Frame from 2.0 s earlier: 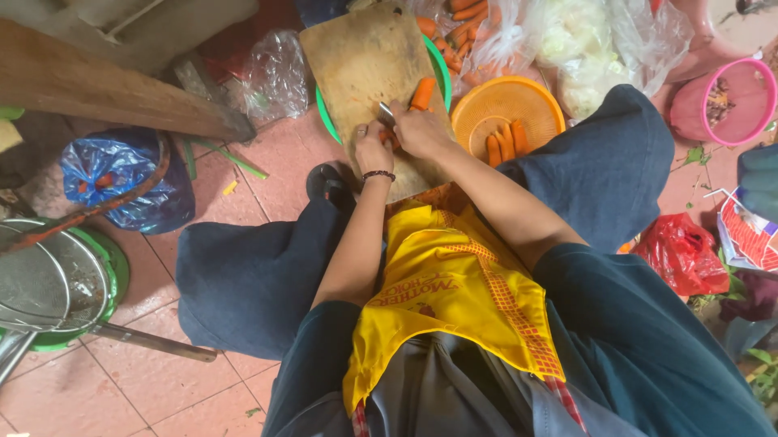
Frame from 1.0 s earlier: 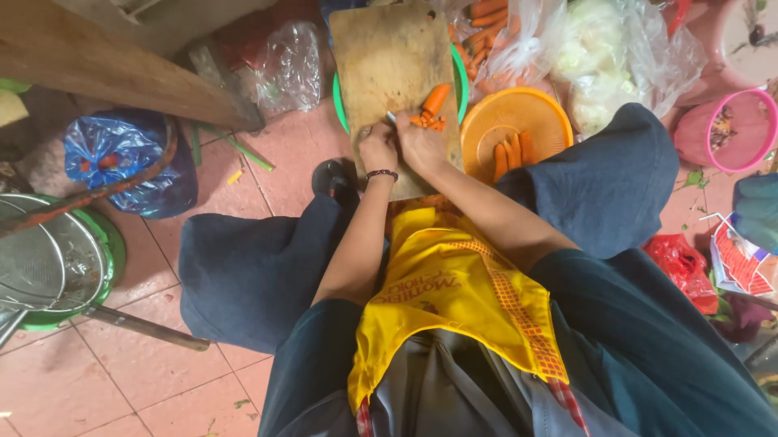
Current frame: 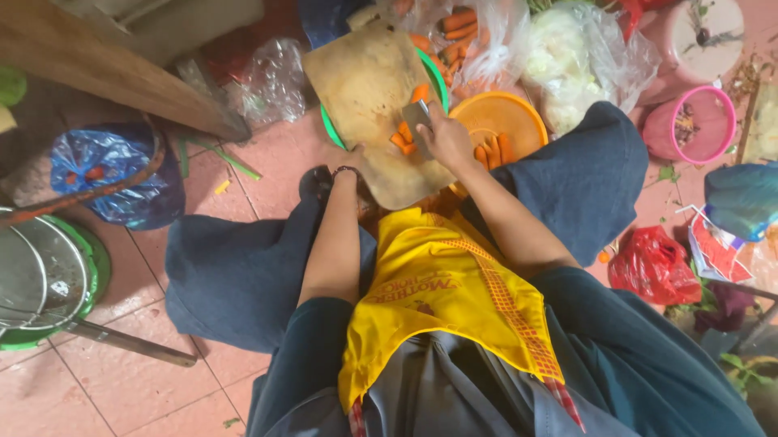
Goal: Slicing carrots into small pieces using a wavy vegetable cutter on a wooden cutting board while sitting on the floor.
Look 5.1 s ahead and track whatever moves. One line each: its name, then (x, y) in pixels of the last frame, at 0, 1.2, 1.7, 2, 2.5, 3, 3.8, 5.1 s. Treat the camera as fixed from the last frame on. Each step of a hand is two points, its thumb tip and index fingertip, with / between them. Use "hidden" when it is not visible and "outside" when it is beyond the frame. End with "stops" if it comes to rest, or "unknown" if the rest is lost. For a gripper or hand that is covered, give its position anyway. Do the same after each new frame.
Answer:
wooden cutting board: (379, 112) (407, 109) (407, 109) (407, 109) (407, 109) (407, 109) (407, 109) (364, 98)
wavy metal vegetable cutter: (417, 123) (438, 134) (437, 129) (436, 128) (427, 124) (420, 122) (404, 126) (425, 143)
carrot piece cut into sticks: (402, 138) (422, 142) (420, 144) (418, 143) (417, 139) (413, 143) hidden hidden
peeled carrot half: (419, 95) (419, 95) (419, 95) (419, 95) (419, 95) (419, 95) (419, 95) (295, 114)
pile of diced carrot: (434, 115) (434, 115) (434, 115) (434, 115) (434, 115) (434, 115) (434, 115) (394, 119)
left hand: (363, 143)/(333, 138) (420, 156)/(416, 127) (406, 149)/(411, 132) (410, 145)/(409, 135) (414, 148)/(412, 133) (409, 148)/(411, 137) (400, 140)/(400, 135) (306, 112)/(305, 119)
right hand: (418, 126)/(430, 106) (438, 148)/(447, 130) (437, 142)/(446, 126) (435, 144)/(446, 129) (431, 137)/(437, 124) (424, 136)/(428, 117) (412, 138)/(416, 127) (432, 137)/(441, 132)

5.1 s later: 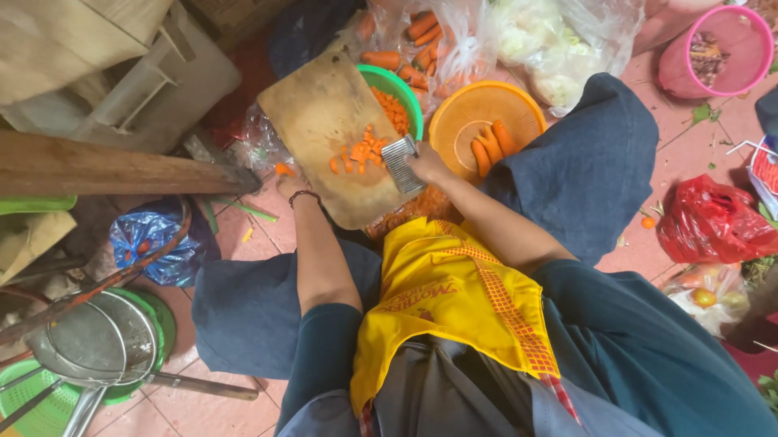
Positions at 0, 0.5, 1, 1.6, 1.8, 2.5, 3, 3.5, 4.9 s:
wavy metal vegetable cutter: (402, 164) (335, 135) (349, 152) (356, 105) (377, 87) (381, 150) (372, 149) (363, 146) (352, 148)
peeled carrot half: (283, 170) (290, 171) (285, 168) (298, 169) (291, 167) (373, 163) (371, 165) (361, 165) hidden
pile of diced carrot: (363, 152) (383, 109) (383, 109) (383, 109) (383, 109) (383, 109) (383, 109) (383, 109) hidden
left hand: (293, 165)/(294, 171) (289, 169)/(296, 175) (285, 170)/(297, 168) (312, 171)/(315, 174) (295, 167)/(295, 176) (369, 159)/(358, 153) (377, 160)/(368, 154) (376, 162)/(369, 156) (360, 166)/(356, 160)
right hand: (407, 157)/(415, 149) (345, 140)/(344, 132) (356, 155)/(354, 148) (360, 112)/(362, 100) (386, 94)/(389, 78) (388, 164)/(391, 151) (380, 159)/(385, 147) (378, 159)/(374, 146) (367, 158)/(363, 145)

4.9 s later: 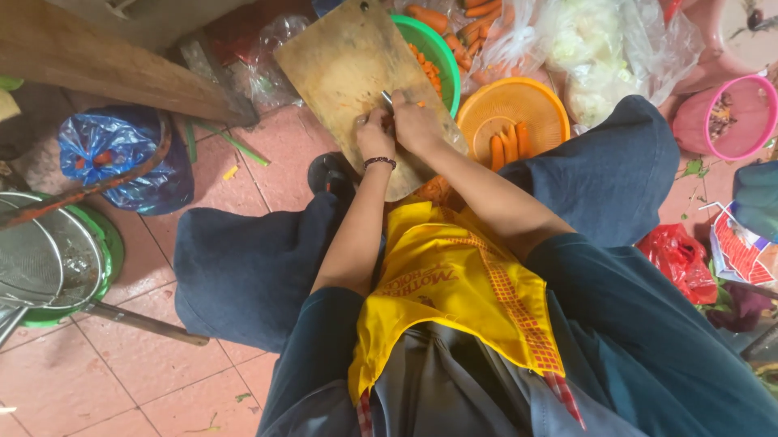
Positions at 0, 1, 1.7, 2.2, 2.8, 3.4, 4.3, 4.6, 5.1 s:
wavy metal vegetable cutter: (388, 102) (389, 116) (392, 100) (415, 107) (401, 103) (404, 108) (390, 111) (398, 120) (449, 116)
peeled carrot half: hidden hidden (386, 123) (391, 125) (390, 130) (391, 130) (388, 132) (386, 131) (369, 134)
left hand: (388, 124)/(386, 117) (385, 124)/(384, 119) (380, 117)/(381, 115) (386, 133)/(386, 116) (388, 137)/(390, 120) (391, 135)/(392, 122) (380, 133)/(383, 126) (384, 133)/(382, 127) (412, 114)/(406, 94)
right hand: (400, 117)/(400, 103) (398, 127)/(401, 116) (392, 114)/(399, 90) (418, 118)/(427, 100) (406, 116)/(412, 101) (409, 122)/(414, 99) (398, 123)/(401, 108) (399, 126)/(406, 112) (448, 119)/(459, 104)

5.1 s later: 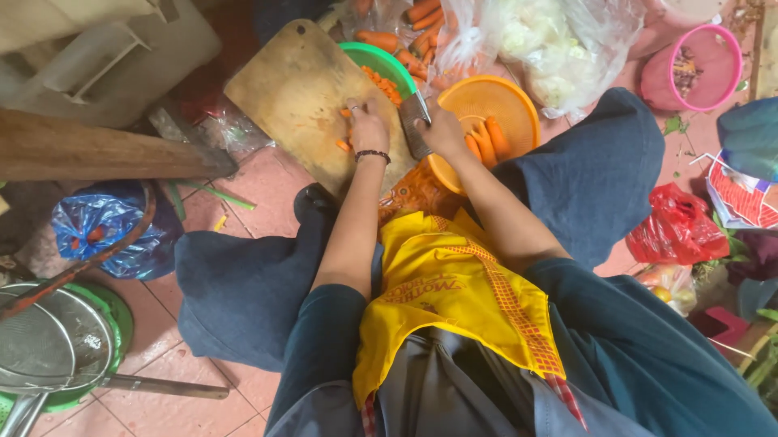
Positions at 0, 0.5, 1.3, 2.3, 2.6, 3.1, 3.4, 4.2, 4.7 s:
wavy metal vegetable cutter: (417, 118) (379, 111) (360, 110) (353, 115) (368, 113) (381, 122) (364, 122) stops
peeled carrot half: (344, 146) (358, 114) hidden hidden (365, 139) (365, 140) (365, 139) (359, 138) hidden
left hand: (383, 122)/(374, 103) (361, 114)/(350, 101) (359, 129)/(359, 120) (354, 125)/(355, 121) (358, 138)/(354, 128) (367, 148)/(360, 134) (366, 148)/(365, 129) (360, 143)/(358, 132) (357, 142)/(356, 135)
right hand: (416, 121)/(424, 105) (384, 118)/(389, 109) (373, 124)/(372, 109) (366, 123)/(366, 116) (370, 118)/(376, 95) (385, 133)/(391, 115) (377, 136)/(377, 120) (372, 132)/(370, 116) (370, 130)/(371, 117)

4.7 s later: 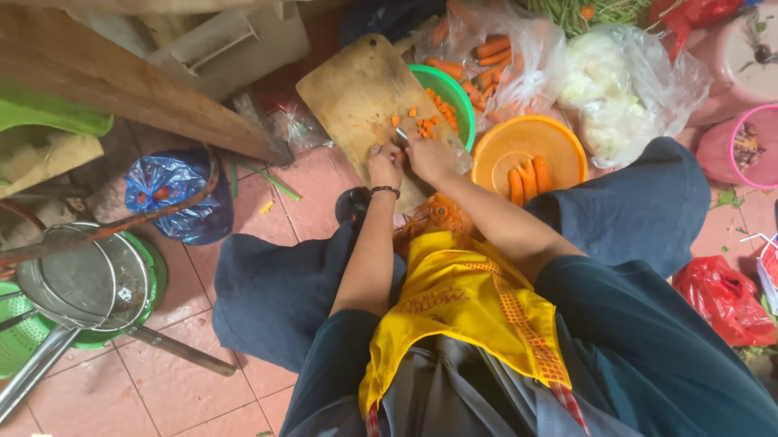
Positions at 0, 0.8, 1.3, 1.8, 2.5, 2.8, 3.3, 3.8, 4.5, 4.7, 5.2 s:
wooden cutting board: (381, 121) (370, 123) (358, 134) (369, 121) (406, 132) (397, 149) stops
wavy metal vegetable cutter: (401, 137) (403, 124) (397, 98) (573, 130) (506, 163) (517, 136) (468, 152) (447, 153) (413, 153) (424, 155) (421, 164)
pile of diced carrot: (422, 125) (434, 114) (438, 112) (438, 112) (438, 112) (438, 112) hidden hidden hidden hidden hidden
peeled carrot: (515, 186) (515, 186) (515, 186) (515, 186) (516, 164) (504, 144) (419, 158) (418, 166) (410, 171) stops
left hand: (396, 157)/(396, 151) (361, 160)/(336, 152) (341, 163)/(324, 155) (350, 156)/(336, 141) (389, 167)/(362, 159) (387, 146)/(387, 137) (415, 173)/(413, 152) (402, 178)/(405, 162) (410, 182)/(406, 165) (409, 184)/(406, 167) (415, 173)/(408, 172)
right hand: (411, 147)/(414, 135) (411, 136)/(412, 113) (407, 117)/(409, 98) (576, 121)/(588, 108) (501, 164)/(506, 170) (517, 136)/(513, 129) (471, 159)/(481, 147) (449, 166)/(457, 148) (422, 171)/(421, 152) (432, 175)/(433, 147) (428, 181)/(434, 164)

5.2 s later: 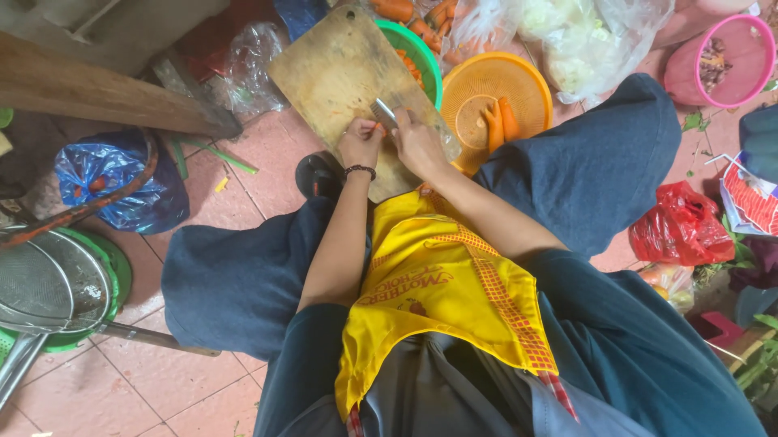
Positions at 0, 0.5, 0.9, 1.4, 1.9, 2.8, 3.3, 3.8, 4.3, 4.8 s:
wavy metal vegetable cutter: (384, 114) (378, 118) (397, 114) (385, 115) (391, 113) (405, 115) (405, 132) (402, 118) (397, 112) (391, 112)
peeled carrot: (377, 127) (383, 134) (388, 139) (387, 138) (387, 138) (392, 134) (385, 131) (390, 142) (385, 132) (383, 130)
left hand: (382, 126)/(374, 125) (381, 129)/(376, 127) (391, 147)/(385, 134) (386, 136)/(384, 129) (378, 133)/(377, 128) (341, 132)/(344, 107) (366, 125)/(373, 113) (381, 146)/(391, 129) (384, 140)/(384, 124) (379, 138)/(381, 121)
right hand: (394, 132)/(398, 114) (395, 143)/(388, 121) (408, 132)/(402, 99) (403, 137)/(396, 110) (400, 134)/(401, 95) (410, 128)/(415, 105) (413, 149)/(415, 125) (409, 134)/(415, 115) (406, 130)/(410, 115) (402, 130)/(404, 115)

